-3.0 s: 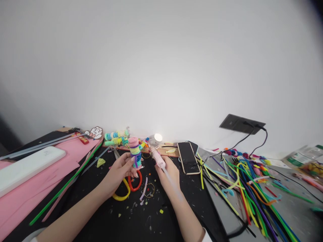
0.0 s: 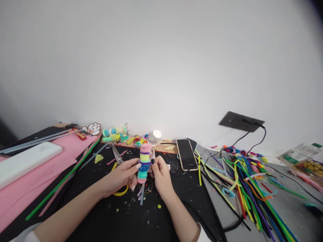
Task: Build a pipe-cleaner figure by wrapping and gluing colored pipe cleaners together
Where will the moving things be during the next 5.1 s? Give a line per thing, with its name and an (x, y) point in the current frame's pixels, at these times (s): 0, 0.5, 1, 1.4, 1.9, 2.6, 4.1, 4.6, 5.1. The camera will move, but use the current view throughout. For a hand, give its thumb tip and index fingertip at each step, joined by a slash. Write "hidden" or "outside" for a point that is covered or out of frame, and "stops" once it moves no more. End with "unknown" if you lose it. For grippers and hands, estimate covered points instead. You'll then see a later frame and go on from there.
striped pipe-cleaner figure: (144, 163) (144, 159) (142, 162) (142, 162) (143, 162) (141, 161) (131, 149) stops
pink hot glue gun: (153, 155) (153, 155) (153, 155) (153, 155) (153, 155) (153, 155) (160, 160) stops
left hand: (143, 164)/(148, 163) (143, 163)/(144, 163) (144, 167)/(142, 167) (144, 170)/(145, 165) (144, 166)/(148, 166) (144, 168)/(146, 165) (134, 153)/(135, 152) stops
right hand: (153, 161)/(154, 169) (153, 160)/(154, 169) (151, 162)/(152, 170) (150, 163)/(151, 171) (151, 163)/(152, 170) (149, 164)/(150, 172) (153, 162)/(151, 159) (150, 164)/(149, 161) (151, 163)/(149, 157)

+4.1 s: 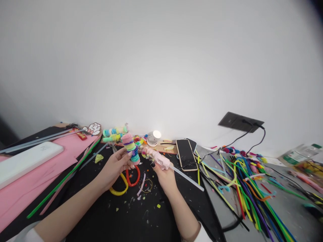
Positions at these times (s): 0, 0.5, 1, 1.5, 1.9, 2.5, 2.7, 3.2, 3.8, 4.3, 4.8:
striped pipe-cleaner figure: (131, 149) (131, 148) (132, 148) (132, 148) (132, 149) (131, 148) (134, 150) (141, 156) (143, 160) (143, 164) (143, 166)
pink hot glue gun: (159, 159) (157, 160) (158, 159) (158, 159) (159, 157) (152, 160) (152, 159) (154, 155) stops
left hand: (134, 153)/(135, 151) (135, 153)/(133, 153) (135, 153)/(133, 153) (135, 154)/(134, 153) (135, 154)/(137, 150) (135, 152)/(134, 151) (137, 156)/(136, 153) (142, 164)/(143, 156) (143, 168)/(145, 161) (144, 171)/(147, 165) (144, 172)/(147, 169)
right hand: (153, 162)/(151, 159) (150, 164)/(149, 161) (151, 162)/(149, 157) (151, 162)/(149, 153) (152, 161)/(149, 152) (157, 167)/(158, 155) (152, 167)/(153, 157) (150, 166)/(148, 170) (153, 163)/(151, 170) (152, 163)/(152, 171) (150, 164)/(149, 171)

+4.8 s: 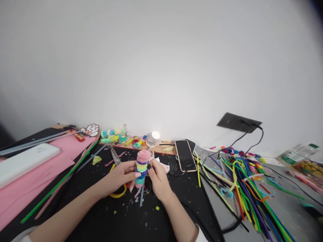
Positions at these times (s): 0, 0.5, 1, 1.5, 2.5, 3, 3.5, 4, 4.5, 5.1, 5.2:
striped pipe-cleaner figure: (142, 168) (141, 169) (141, 169) (140, 167) (148, 160) stops
left hand: (142, 173)/(146, 171) (141, 174)/(145, 173) (141, 174)/(146, 171) (142, 172)/(146, 168) (138, 161)/(139, 159) (133, 155)/(132, 162) (134, 156)/(130, 163) (137, 160)/(126, 162) (130, 151)/(132, 156) (135, 159)/(127, 165) (135, 158)/(128, 164)
right hand: (149, 165)/(148, 173) (148, 166)/(145, 174) (148, 166)/(145, 169) (147, 164)/(141, 159) (154, 159)/(151, 154) (157, 158)/(155, 155) stops

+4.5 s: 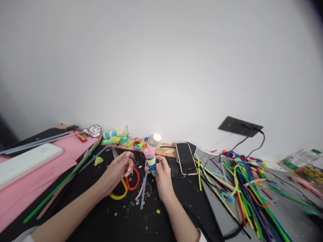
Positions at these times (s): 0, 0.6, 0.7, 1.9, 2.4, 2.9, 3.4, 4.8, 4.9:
left hand: (132, 153)/(133, 158) (137, 160)/(128, 166) (137, 160)/(129, 165) (140, 164)/(140, 164) (141, 167)/(133, 169) (141, 168)/(131, 168) (139, 166)/(133, 165) (139, 163)/(133, 163) (139, 162)/(133, 163)

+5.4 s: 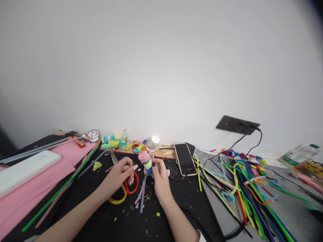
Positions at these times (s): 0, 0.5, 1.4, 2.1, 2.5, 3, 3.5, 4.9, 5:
left hand: (138, 166)/(132, 168) (138, 167)/(135, 165) (139, 168)/(133, 167) (138, 168)/(133, 167) (137, 165)/(133, 166) (130, 157)/(130, 166) (134, 161)/(131, 169) stops

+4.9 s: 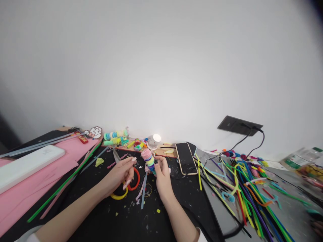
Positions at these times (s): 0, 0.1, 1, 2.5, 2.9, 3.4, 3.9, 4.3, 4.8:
left hand: (137, 158)/(135, 167) (137, 158)/(135, 168) (141, 165)/(137, 164) (141, 165)/(141, 162) (140, 165)/(135, 163) (137, 164)/(134, 164) (136, 165)/(134, 163) (139, 165)/(136, 162) (140, 162)/(131, 166)

